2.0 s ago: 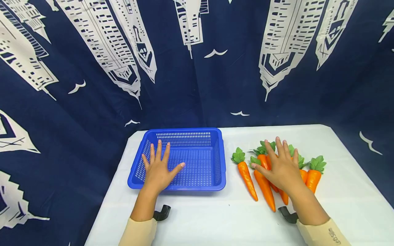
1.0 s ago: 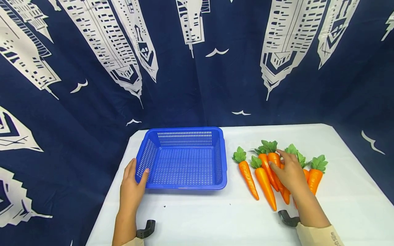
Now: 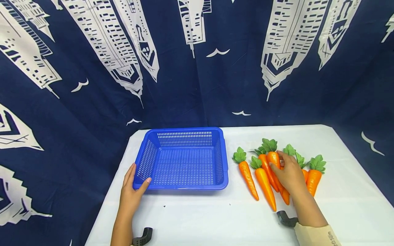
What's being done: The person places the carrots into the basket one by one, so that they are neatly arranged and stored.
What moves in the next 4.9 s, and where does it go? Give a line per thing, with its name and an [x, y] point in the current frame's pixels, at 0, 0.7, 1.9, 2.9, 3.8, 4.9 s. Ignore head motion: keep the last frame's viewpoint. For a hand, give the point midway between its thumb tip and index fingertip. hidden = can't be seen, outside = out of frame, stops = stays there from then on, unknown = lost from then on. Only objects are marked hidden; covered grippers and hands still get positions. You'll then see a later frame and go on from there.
blue plastic basket: [183, 161] [184, 162] [193, 171] stops
orange toy carrot: [277, 168] [275, 160] [228, 144] [194, 159] [191, 174] [191, 176]
left hand: [147, 170] [149, 175] [157, 182] stops
right hand: [278, 159] [278, 149] [230, 131] [197, 148] [193, 166] [193, 152]

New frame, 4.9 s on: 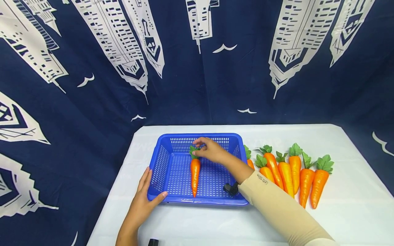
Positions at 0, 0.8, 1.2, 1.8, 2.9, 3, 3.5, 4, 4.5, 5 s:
orange toy carrot: [251, 166] [251, 166] [251, 166] [251, 166] [255, 175] [255, 175] [256, 174] [258, 171] [259, 166] [263, 159]
right hand: [197, 149] [224, 125] [247, 126] [259, 143] [252, 160] [252, 160] [253, 162] [255, 159] [260, 154] [264, 146]

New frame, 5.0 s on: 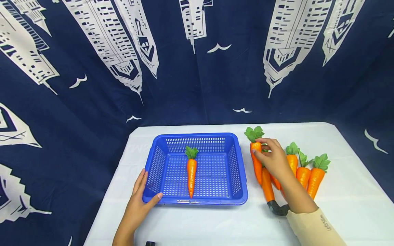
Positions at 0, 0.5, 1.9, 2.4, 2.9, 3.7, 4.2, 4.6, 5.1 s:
orange toy carrot: [257, 159] [255, 152] [210, 148] [202, 155] [200, 168] [200, 174] stops
right hand: [259, 146] [257, 137] [210, 134] [203, 144] [202, 157] [203, 163] [204, 158] [205, 147] [209, 135]

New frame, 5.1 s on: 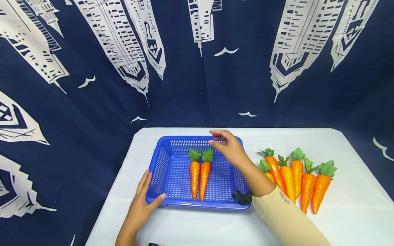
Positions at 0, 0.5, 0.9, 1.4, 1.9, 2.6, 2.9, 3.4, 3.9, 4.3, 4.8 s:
orange toy carrot: [270, 178] [270, 178] [270, 178] [270, 178] [270, 178] [275, 189] [271, 189] [268, 189] [269, 189] [270, 187] [275, 178]
right hand: [214, 137] [232, 135] [247, 137] [261, 147] [268, 162] [267, 172] [264, 175] [264, 178] [264, 177] [268, 174] [270, 162]

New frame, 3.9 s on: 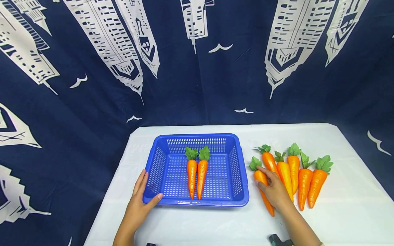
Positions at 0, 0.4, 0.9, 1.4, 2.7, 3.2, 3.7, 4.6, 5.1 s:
orange toy carrot: [263, 188] [265, 185] [268, 176] [261, 162] [216, 149] [203, 154] [198, 159] [196, 171] [197, 174]
right hand: [261, 174] [264, 170] [266, 158] [260, 144] [215, 134] [203, 141] [200, 148] [198, 162] [200, 165]

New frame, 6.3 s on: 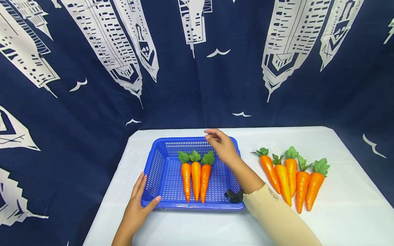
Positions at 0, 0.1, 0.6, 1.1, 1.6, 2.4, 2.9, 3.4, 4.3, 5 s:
dark orange toy carrot: [269, 170] [269, 170] [269, 170] [269, 170] [269, 170] [269, 171] [270, 170] [267, 172] [260, 169] [256, 160]
right hand: [210, 134] [212, 131] [234, 124] [252, 131] [263, 141] [268, 152] [265, 154] [264, 159] [263, 156] [262, 145]

